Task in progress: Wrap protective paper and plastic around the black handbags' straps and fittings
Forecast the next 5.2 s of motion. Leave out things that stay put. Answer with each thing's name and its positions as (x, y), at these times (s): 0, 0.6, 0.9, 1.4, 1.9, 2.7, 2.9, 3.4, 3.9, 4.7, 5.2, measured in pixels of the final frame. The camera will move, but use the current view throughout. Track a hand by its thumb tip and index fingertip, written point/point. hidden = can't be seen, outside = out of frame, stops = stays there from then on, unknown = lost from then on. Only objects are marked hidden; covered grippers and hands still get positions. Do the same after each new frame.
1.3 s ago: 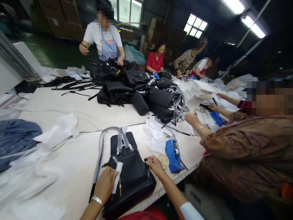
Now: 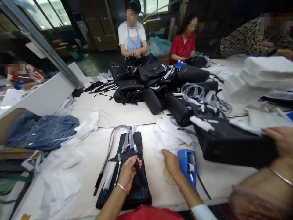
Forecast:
black handbag with plastic-wrapped straps: (127, 174) (129, 171) (128, 172) (126, 176) (125, 176) (122, 177) (122, 176) (123, 176) (123, 176) (122, 179) (123, 180)
white protective paper sheet: (162, 149) (156, 154) (158, 158) (142, 166) (137, 169) (141, 168) (142, 168) (143, 167) (146, 168) (146, 175) (146, 171)
left hand: (136, 158)/(137, 157) (138, 157)/(139, 156) (136, 158)/(138, 158) (137, 160)/(138, 160) (135, 160)/(133, 152) (141, 167)/(145, 160) (142, 168)/(145, 160) (143, 166)/(148, 159) (146, 163)/(149, 159) (148, 164)/(154, 168) (149, 164)/(153, 167)
right hand: (164, 152)/(162, 152) (161, 157)/(161, 147) (164, 162)/(169, 151) (148, 168)/(144, 165) (142, 169)/(140, 164) (145, 162)/(144, 161) (145, 162)/(145, 160) (145, 160)/(145, 157) (146, 159)/(146, 158) (167, 166)/(161, 167) (154, 165)/(152, 163)

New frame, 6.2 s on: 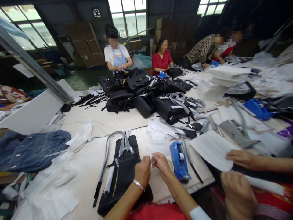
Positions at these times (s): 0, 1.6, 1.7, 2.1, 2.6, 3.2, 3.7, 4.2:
black handbag with plastic-wrapped straps: (125, 173) (121, 182) (122, 182) (119, 180) (119, 178) (124, 167) (124, 170) (122, 175)
white protective paper sheet: (151, 163) (142, 174) (142, 174) (141, 173) (141, 167) (140, 167) (145, 160) (141, 169)
left hand: (148, 163)/(150, 162) (146, 168)/(147, 169) (146, 167)/(147, 169) (146, 165)/(146, 167) (145, 163)/(145, 164) (141, 158)/(145, 160) (147, 160)/(146, 161) (140, 166)/(145, 169)

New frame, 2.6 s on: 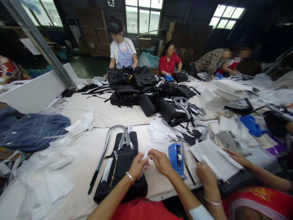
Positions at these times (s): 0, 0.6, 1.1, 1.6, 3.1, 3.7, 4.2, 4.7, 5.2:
black handbag with plastic-wrapped straps: (123, 168) (127, 159) (126, 162) (124, 166) (126, 169) (126, 167) (123, 170) (124, 166) (127, 160)
white protective paper sheet: (145, 161) (142, 161) (147, 155) (143, 163) (144, 164) (144, 163) (144, 163) (145, 163) (144, 159)
left hand: (149, 157)/(147, 159) (145, 153)/(148, 155) (150, 155)/(148, 157) (143, 160)/(147, 163) (148, 163)/(147, 165) (148, 163)/(147, 165) (148, 162)/(146, 166) (147, 165)/(147, 164) (144, 155)/(146, 161)
right hand: (151, 156)/(148, 157) (148, 153)/(147, 154) (148, 153)/(149, 155) (149, 160)/(148, 158) (191, 172)/(190, 172) (185, 185)/(186, 190) (152, 165)/(149, 166) (150, 162)/(147, 156) (147, 158)/(149, 153)

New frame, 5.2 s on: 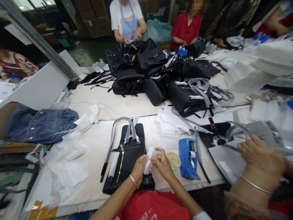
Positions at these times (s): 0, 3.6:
black handbag with plastic-wrapped straps: (130, 160) (149, 122)
white protective paper sheet: (149, 159) (170, 123)
white folded paper wrap: (114, 165) (132, 115)
right hand: (153, 158)/(155, 151) (167, 130)/(165, 125)

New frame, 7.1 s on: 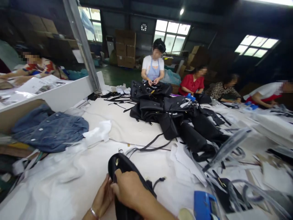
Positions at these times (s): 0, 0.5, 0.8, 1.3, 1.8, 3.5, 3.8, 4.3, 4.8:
black handbag with gold zipper: (130, 189) (91, 209) (98, 217) (108, 217) (111, 209) (106, 214) (111, 219) outside outside
left hand: (113, 175)/(120, 174) (82, 191)/(96, 190) (98, 186)/(104, 187) (104, 195)/(108, 180) (104, 194)/(109, 181) (106, 195)/(110, 182) (113, 191)/(117, 180) outside outside
right hand: (117, 185)/(118, 176) outside/(105, 212) (115, 219)/(115, 219) (132, 170)/(131, 174) (134, 170)/(134, 167) (159, 112)/(171, 116) (117, 180)/(120, 195) outside outside

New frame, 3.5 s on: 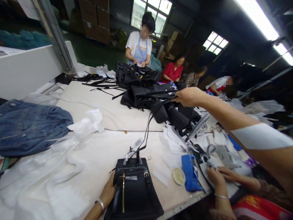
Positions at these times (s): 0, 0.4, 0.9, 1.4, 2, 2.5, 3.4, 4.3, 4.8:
black handbag with gold zipper: (135, 191) (141, 190) (162, 206) (165, 201) (185, 205) (172, 211) (150, 187) (153, 185) (154, 186)
left hand: (121, 179)/(119, 168) (127, 174)/(126, 165) outside/(130, 218) outside outside unknown
right hand: (171, 99)/(180, 103) (154, 160)/(155, 171) outside (150, 219)/(151, 215) outside/(148, 215) (145, 189)/(131, 187) (135, 213)/(132, 204) (183, 190)/(184, 181) unknown

